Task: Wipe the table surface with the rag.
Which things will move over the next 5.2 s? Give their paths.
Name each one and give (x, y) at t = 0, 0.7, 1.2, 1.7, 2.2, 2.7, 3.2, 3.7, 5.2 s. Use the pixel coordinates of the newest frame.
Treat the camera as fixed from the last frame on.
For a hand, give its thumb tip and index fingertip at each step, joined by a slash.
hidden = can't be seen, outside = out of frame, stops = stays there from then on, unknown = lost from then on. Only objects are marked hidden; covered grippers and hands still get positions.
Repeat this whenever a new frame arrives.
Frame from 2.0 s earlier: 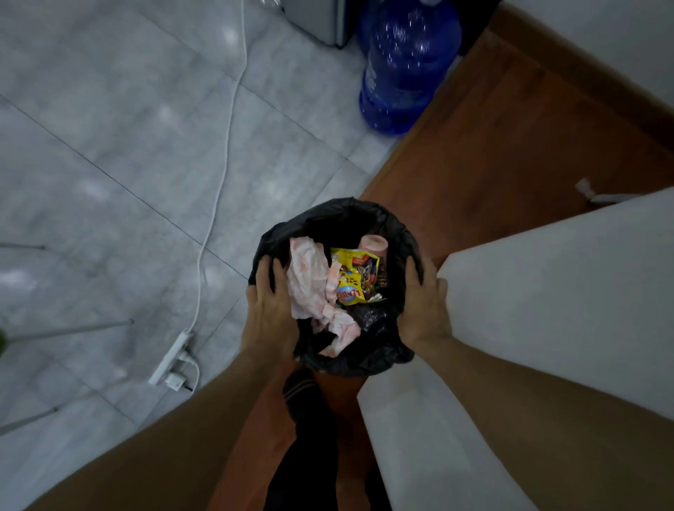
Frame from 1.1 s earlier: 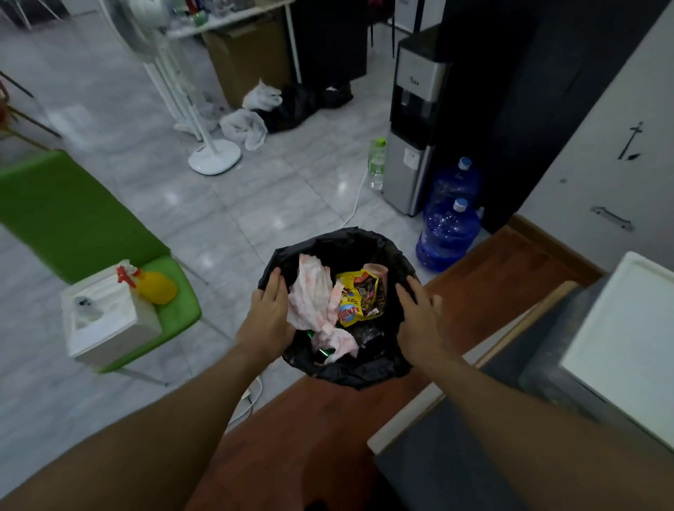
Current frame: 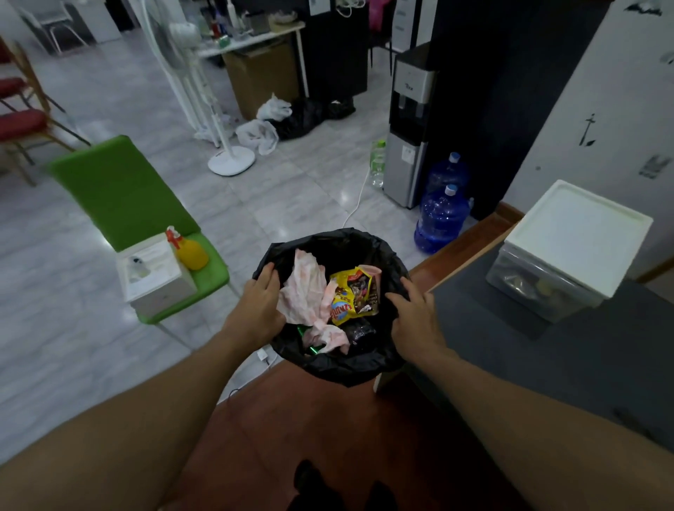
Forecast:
trash bin with black liner: (335, 306) (354, 365) (388, 425) outside outside outside outside outside outside
left hand: (277, 312)/(274, 267) (291, 364)/(295, 315) (317, 401)/(330, 351) (391, 465)/(411, 413) outside outside outside/(477, 501) outside/(482, 484) outside/(518, 502)
right hand: (404, 321)/(388, 292) (426, 390)/(412, 357) (459, 488)/(454, 446) outside outside outside outside outside outside

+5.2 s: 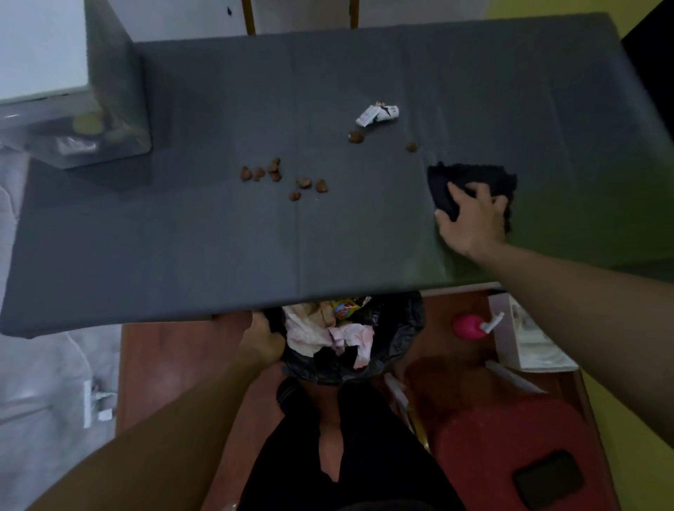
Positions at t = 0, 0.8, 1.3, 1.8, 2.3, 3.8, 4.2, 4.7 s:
trash bin with black liner: (345, 335) (360, 332) (357, 333) (353, 330) (344, 332) (351, 335) (347, 343) (350, 351)
black rag: (473, 190) (479, 156) (391, 109) (334, 171) (332, 118) (328, 177) (313, 257) (319, 300)
crumpled white wrapper: (377, 114) (377, 114) (345, 126) (301, 215) (306, 229) (327, 238) (338, 314) (350, 335)
brown food scraps: (282, 179) (282, 179) (282, 179) (284, 189) (291, 196) (321, 220) (318, 301) hidden
left hand: (278, 333)/(266, 306) (287, 331)/(285, 324) (279, 332)/(276, 329) (277, 333)/(278, 321) (270, 334)/(261, 311) (278, 334)/(266, 309) (279, 339)/(268, 313) (283, 340)/(278, 312)
right hand: (437, 211)/(453, 185) (459, 161)/(464, 154) (381, 126)/(374, 109) (342, 200)/(326, 190) (326, 129)/(321, 112) (337, 204)/(322, 187) (330, 282)/(313, 278) (336, 319)/(328, 326)

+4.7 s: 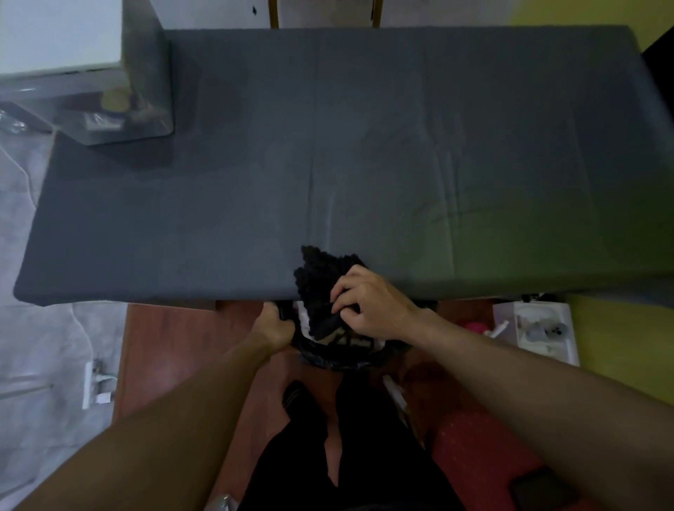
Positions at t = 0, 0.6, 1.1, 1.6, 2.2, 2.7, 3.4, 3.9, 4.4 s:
trash bin with black liner: (353, 342) (364, 333) (362, 345) (373, 336) (368, 347) (375, 338) (353, 355) (307, 386) (235, 407)
black rag: (326, 287) (414, 175) (344, 280) (444, 200) (356, 298) (424, 179) (430, 193) stops
crumpled white wrapper: (353, 329) (365, 354) stops
left hand: (287, 326)/(285, 299) (295, 323)/(294, 306) (303, 325)/(301, 300) (306, 326)/(299, 300) (307, 325)/(310, 303) (307, 324)/(306, 304) (290, 351)/(288, 321) (239, 402)/(240, 379) (161, 444)/(142, 403)
right hand: (342, 306)/(333, 313) (418, 196)/(411, 194) (356, 303)/(341, 284) (436, 223)/(436, 201) (369, 319)/(358, 310) (430, 203)/(425, 185) (387, 321)/(388, 303) (386, 377)/(372, 331) (319, 398)/(286, 357)

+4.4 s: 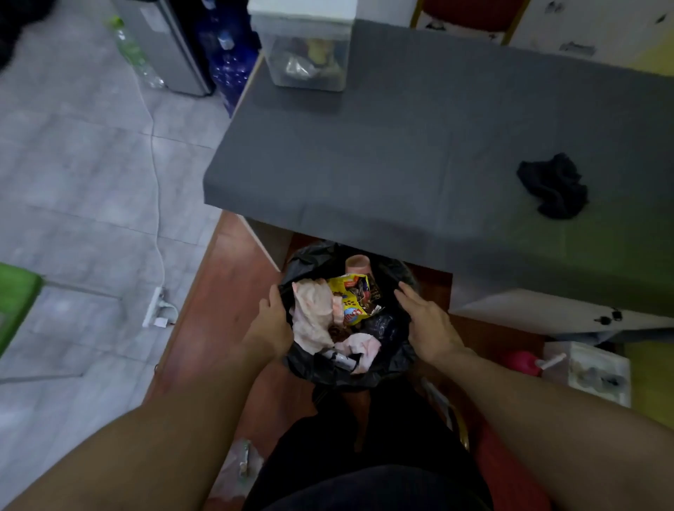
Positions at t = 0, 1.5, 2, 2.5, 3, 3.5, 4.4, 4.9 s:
trash bin with black liner: (348, 315) (143, 234) (127, 194) (151, 173) (206, 186) (245, 204) (248, 206) (248, 209)
left hand: (284, 324)/(273, 290) (69, 282)/(27, 244) (42, 220)/(14, 183) (77, 181)/(56, 151) (155, 196)/(145, 175) (209, 215)/(199, 199) (213, 206)/(205, 194) (156, 138)/(151, 132)
right hand: (420, 329)/(397, 289) (204, 187)/(165, 175) (174, 155)/(143, 143) (189, 135)/(168, 126) (233, 158)/(219, 145) (265, 180)/(254, 171) (250, 186)/(248, 173) (183, 127)/(203, 122)

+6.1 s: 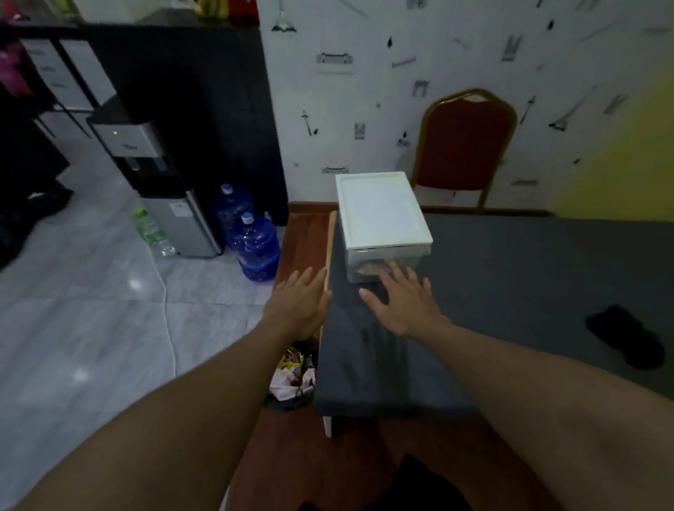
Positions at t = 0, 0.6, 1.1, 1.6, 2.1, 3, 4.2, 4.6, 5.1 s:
black rag: (627, 336) (627, 336) (627, 336) (618, 336) (547, 304) (456, 272) (470, 253) (465, 278) (472, 328)
left hand: (330, 289)/(323, 265) (465, 273)/(454, 252) (524, 269)/(512, 250) (522, 287)/(510, 271) (469, 298)/(457, 278) (453, 287)/(439, 266) (449, 288)/(440, 267) stops
right hand: (363, 290)/(381, 268) (488, 279)/(498, 264) (553, 279)/(559, 267) (586, 314)/(617, 302) (554, 306)/(564, 294) (468, 277)/(466, 262) (482, 255)/(482, 243) (481, 283)/(477, 269) (491, 333)/(490, 318)

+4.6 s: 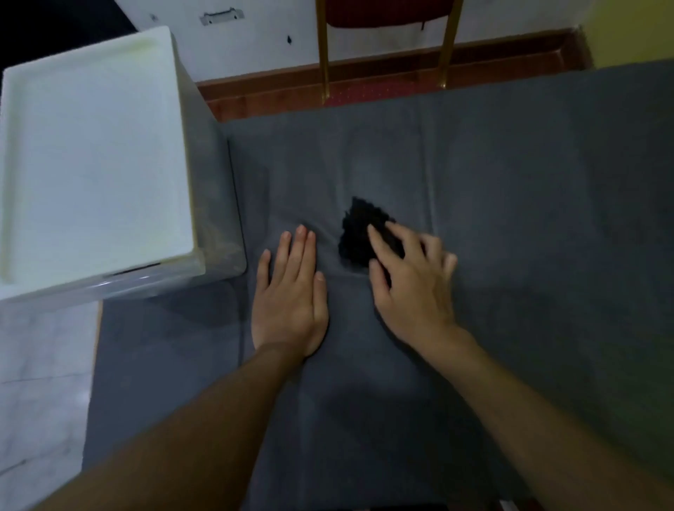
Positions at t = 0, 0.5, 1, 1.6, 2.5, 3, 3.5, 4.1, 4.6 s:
black rag: (369, 234) (371, 326) (389, 377) (457, 365) (462, 232) (464, 182) (444, 138) (461, 195) (478, 268)
left hand: (316, 273)/(306, 234) (315, 271)/(305, 233) (341, 285)/(337, 247) (426, 281)/(405, 232) (432, 235)/(416, 196) (430, 236)/(415, 197) (429, 238)/(414, 197) (430, 238)/(416, 197) (434, 235)/(419, 196)
right hand: (376, 261)/(376, 228) (378, 368)/(384, 331) (397, 434)/(404, 392) (480, 418)/(488, 376) (486, 260)/(503, 224) (486, 199)/(497, 164) (467, 154)/(472, 117) (492, 210)/(496, 175) (511, 297)/(518, 259)

